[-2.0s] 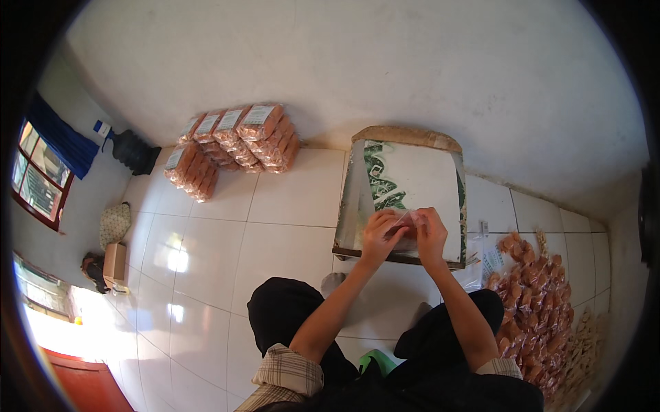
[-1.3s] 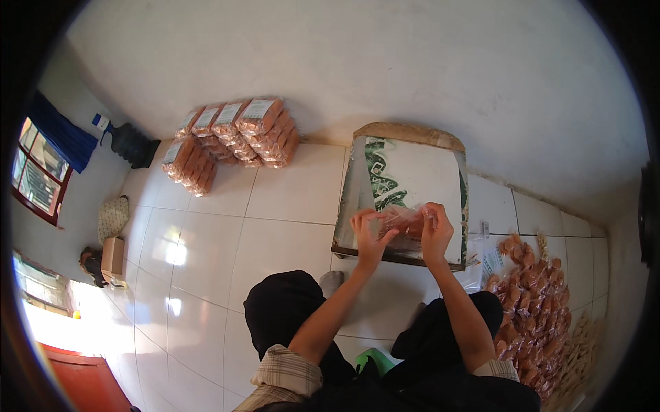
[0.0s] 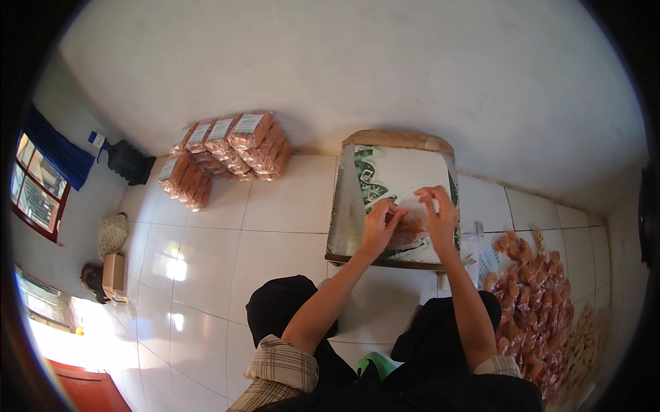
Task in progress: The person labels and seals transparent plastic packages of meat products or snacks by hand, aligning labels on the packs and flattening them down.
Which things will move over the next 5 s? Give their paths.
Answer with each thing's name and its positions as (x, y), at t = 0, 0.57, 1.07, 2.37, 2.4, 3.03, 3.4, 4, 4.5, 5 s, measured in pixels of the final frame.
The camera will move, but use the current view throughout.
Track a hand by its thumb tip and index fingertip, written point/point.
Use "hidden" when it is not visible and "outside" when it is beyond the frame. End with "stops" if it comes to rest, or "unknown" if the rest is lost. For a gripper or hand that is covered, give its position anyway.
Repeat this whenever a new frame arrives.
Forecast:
left hand: (404, 212)/(395, 210) (407, 211)/(397, 212) (404, 212)/(399, 212) (404, 215)/(398, 212) (404, 216)/(397, 213) (403, 204)/(402, 202) (403, 214)/(401, 212) (410, 208)/(404, 211) (411, 216)/(404, 218) (409, 219)/(405, 219)
right hand: (424, 195)/(424, 196) (420, 216)/(422, 212) (420, 202)/(419, 203) (414, 221)/(412, 212) (415, 222)/(413, 212) (417, 213)/(423, 196) (423, 201)/(424, 206) (423, 229)/(427, 209) (415, 225)/(416, 209) (414, 224)/(420, 206)

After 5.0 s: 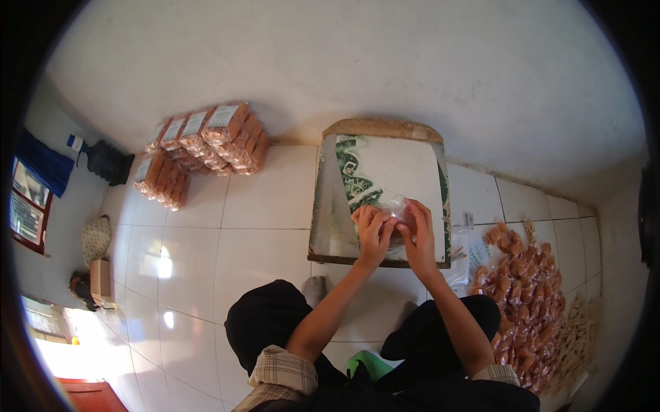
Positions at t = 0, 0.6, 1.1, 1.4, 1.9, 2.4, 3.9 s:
left hand: (395, 218)/(390, 219) (395, 219)/(391, 216) (398, 214)/(394, 215) (398, 214)/(393, 213) (399, 216)/(394, 214) (388, 233)/(382, 222) (398, 203)/(388, 205)
right hand: (401, 224)/(407, 205) (404, 219)/(404, 208) (419, 222)/(434, 207) (412, 224)/(419, 216) (409, 216)/(415, 202) (410, 213)/(411, 209) (421, 193)/(417, 196)

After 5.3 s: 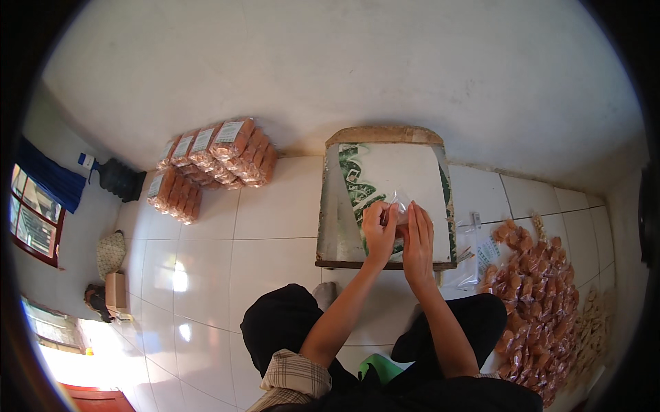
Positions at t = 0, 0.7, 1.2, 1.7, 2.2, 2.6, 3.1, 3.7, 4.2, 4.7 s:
clear plastic pack of reddish-brown snacks: (398, 220) (397, 226) (395, 226) (393, 226) (396, 228) (398, 229) (402, 226) (408, 217) (397, 207) (394, 228)
left hand: (394, 205)/(390, 213) (403, 216)/(391, 215) (391, 213)/(386, 217) (384, 221)/(378, 215) (403, 237)/(390, 215) (401, 229)/(394, 211) (399, 223)/(399, 215) (394, 194)/(393, 193) (385, 199)/(384, 197) (389, 232)/(393, 223)
right hand: (405, 229)/(412, 207) (409, 222)/(405, 214) (403, 221)/(402, 216) (400, 217)/(399, 217) (403, 219)/(402, 219) (404, 222)/(402, 220) (410, 221)/(418, 213) (416, 206)/(423, 193) (402, 205)/(405, 195) (401, 233)/(402, 224)

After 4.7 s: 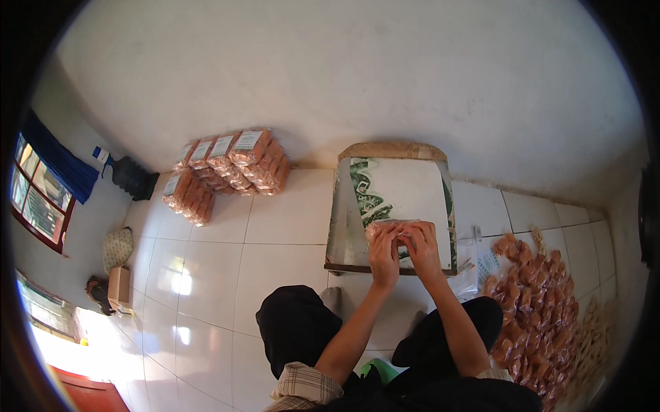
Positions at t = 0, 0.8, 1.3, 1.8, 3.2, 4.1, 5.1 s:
left hand: (395, 237)/(399, 228) (397, 230)/(398, 219) (397, 221)/(398, 218) (398, 219)/(397, 215) (404, 227)/(401, 226) (403, 218)/(399, 217) (403, 221)/(397, 226)
right hand: (406, 238)/(407, 229) (410, 220)/(410, 218) (411, 213)/(411, 209) (412, 220)/(408, 209) (416, 231)/(414, 221) (413, 218)/(416, 217) (412, 230)/(411, 218)

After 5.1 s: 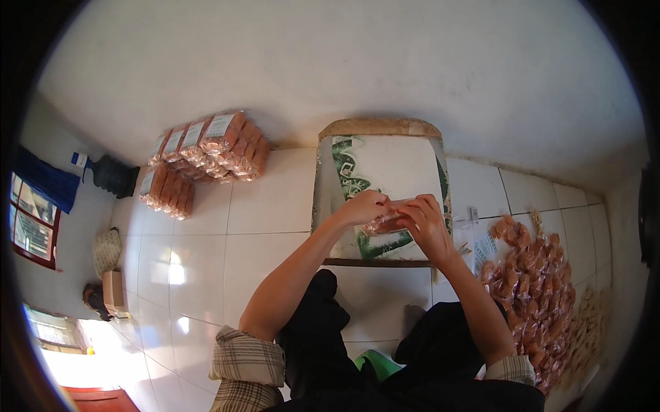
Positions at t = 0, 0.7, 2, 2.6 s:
clear plastic pack of reddish-brown snacks: (390, 217) (392, 218) (400, 219) (416, 170)
left hand: (394, 210)/(388, 215) (392, 212)/(387, 210) (390, 223)/(391, 212) (406, 174)/(408, 167)
right hand: (404, 222)/(403, 209) (405, 220)/(404, 214) (409, 222)/(404, 213) (422, 175)/(422, 173)

